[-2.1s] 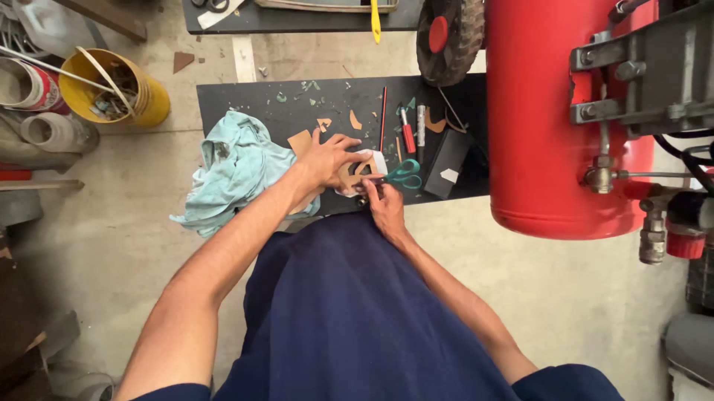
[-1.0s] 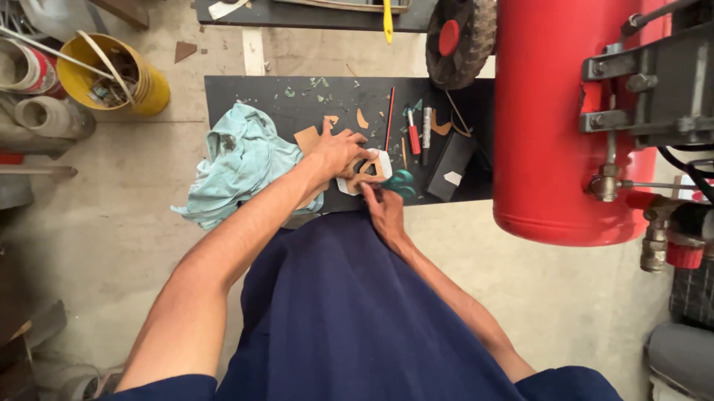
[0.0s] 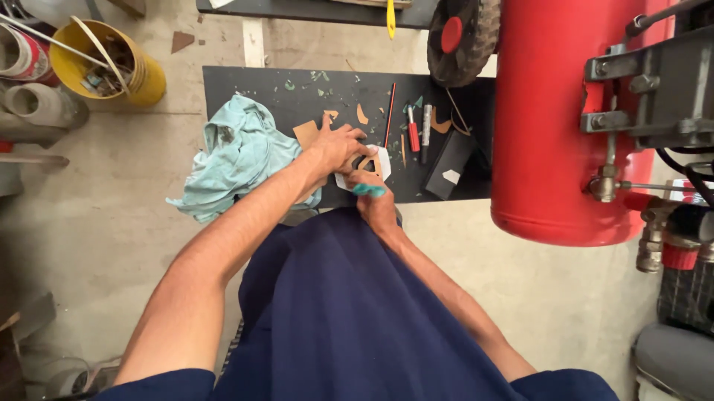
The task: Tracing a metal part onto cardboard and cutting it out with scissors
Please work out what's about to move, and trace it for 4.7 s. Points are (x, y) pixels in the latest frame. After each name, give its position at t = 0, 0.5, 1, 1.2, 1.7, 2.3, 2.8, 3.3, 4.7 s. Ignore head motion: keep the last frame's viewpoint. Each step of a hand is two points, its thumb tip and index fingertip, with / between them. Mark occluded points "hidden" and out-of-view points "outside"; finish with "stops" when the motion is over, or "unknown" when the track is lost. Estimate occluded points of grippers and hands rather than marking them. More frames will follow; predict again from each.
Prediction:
teal-handled scissors: (367, 189) (367, 179) (427, 153) (429, 131) stops
red-handled craft knife: (413, 133) (413, 133) (413, 133) (413, 133) (413, 133) (413, 133) (413, 133) (413, 127) (376, 152)
left hand: (347, 167)/(370, 156) (346, 168)/(371, 158) (348, 174)/(369, 156) (348, 172)/(369, 156) (348, 174)/(368, 156) (348, 171)/(366, 156) (351, 183)/(368, 156) stops
right hand: (349, 178)/(351, 180) (357, 180)/(355, 183) (402, 161)/(401, 159) (414, 160)/(425, 154) (390, 163)/(397, 148) (354, 186)/(377, 148) (364, 194)/(380, 153) (407, 134)/(418, 122) (369, 159)/(373, 162)

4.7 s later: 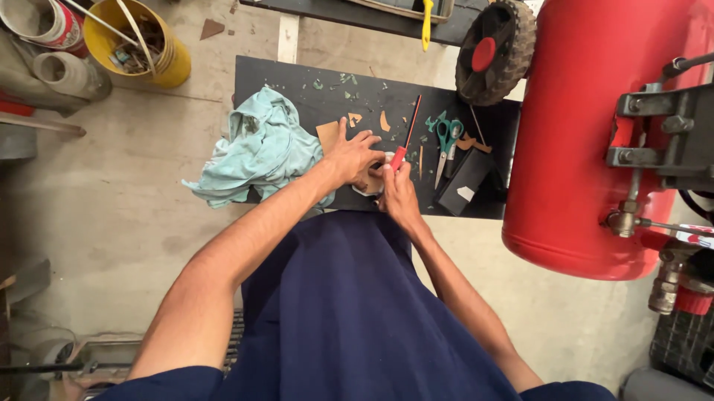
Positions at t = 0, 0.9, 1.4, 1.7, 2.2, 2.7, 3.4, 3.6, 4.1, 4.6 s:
red-handled craft knife: (397, 160) (409, 158) (411, 176) (404, 170) (398, 169) stops
right hand: (390, 166)/(392, 169) (395, 165)/(397, 165) (390, 174)/(400, 168) (388, 170)/(393, 173) (382, 162)/(389, 172) (378, 162)/(386, 172) (376, 165)/(386, 173) (375, 164)/(385, 169) (379, 165)/(385, 163) (376, 171)/(380, 166)

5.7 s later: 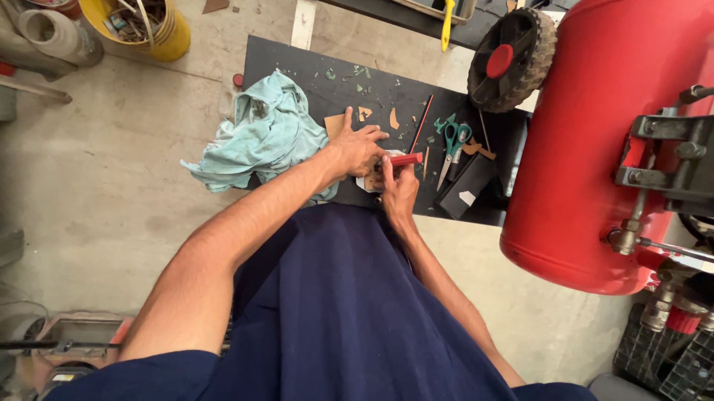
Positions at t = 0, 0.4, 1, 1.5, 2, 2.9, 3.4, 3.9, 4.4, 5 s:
right hand: (385, 157)/(392, 163) (381, 160)/(390, 168) (377, 163)/(384, 165) (376, 165)/(383, 167) (384, 165)/(388, 165) (379, 168)/(383, 166) (382, 169)/(382, 167) (379, 169)/(383, 168) (386, 175)/(385, 172) (385, 177)/(382, 175)

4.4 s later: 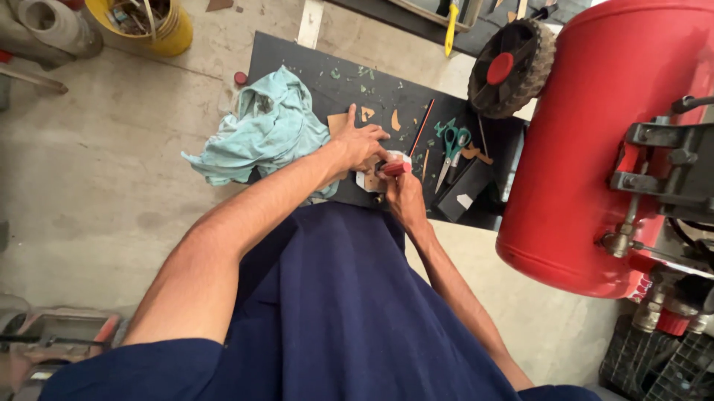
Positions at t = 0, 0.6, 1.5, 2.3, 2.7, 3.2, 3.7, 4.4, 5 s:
red-handled craft knife: (395, 168) (394, 170) (404, 171) (395, 184) (405, 186) (379, 192) (384, 194) (385, 181) (381, 178)
right hand: (386, 175)/(385, 173) (385, 177)/(383, 175) (387, 178)/(387, 173) (374, 177)/(389, 170) (397, 176)/(402, 173) (376, 176)/(394, 178) (374, 174)/(392, 178) (379, 167)/(398, 167) (377, 168)/(392, 165)

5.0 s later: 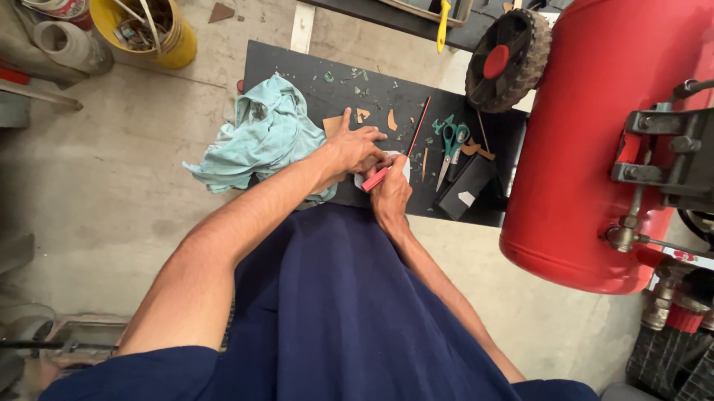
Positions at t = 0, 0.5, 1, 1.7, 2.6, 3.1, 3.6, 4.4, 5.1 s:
red-handled craft knife: (377, 178) (372, 174) (407, 184) stops
brown cardboard gasket cutout: (377, 166) (374, 163) (381, 173) (384, 172) (384, 173) (385, 171) (384, 172) (388, 171) (394, 171)
left hand: (358, 168)/(382, 162) (359, 167)/(381, 160) (363, 172)/(387, 159) (367, 175)/(383, 162) (369, 188)/(393, 159) (374, 179)/(379, 167) (376, 174)/(373, 166) (378, 174)/(374, 170) (383, 173)/(379, 175)
right hand: (373, 168)/(388, 164) (372, 169)/(385, 161) (401, 169)/(417, 170) (390, 176)/(408, 175) (392, 177)/(406, 173) (392, 177)/(406, 173) (397, 180)/(410, 172) stops

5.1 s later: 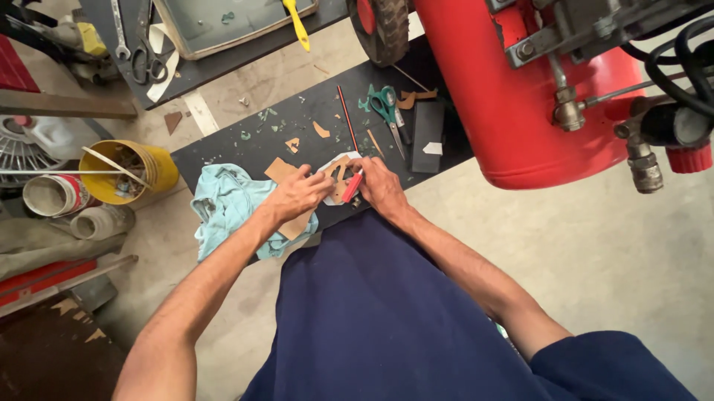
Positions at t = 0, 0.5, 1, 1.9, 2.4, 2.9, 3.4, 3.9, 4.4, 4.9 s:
left hand: (330, 188)/(330, 190) (327, 194)/(330, 190) (318, 206)/(332, 190) (327, 188)/(330, 185) (329, 188)/(323, 190) (334, 190)/(333, 187) (329, 188)/(328, 188) (333, 186)/(334, 184) stops

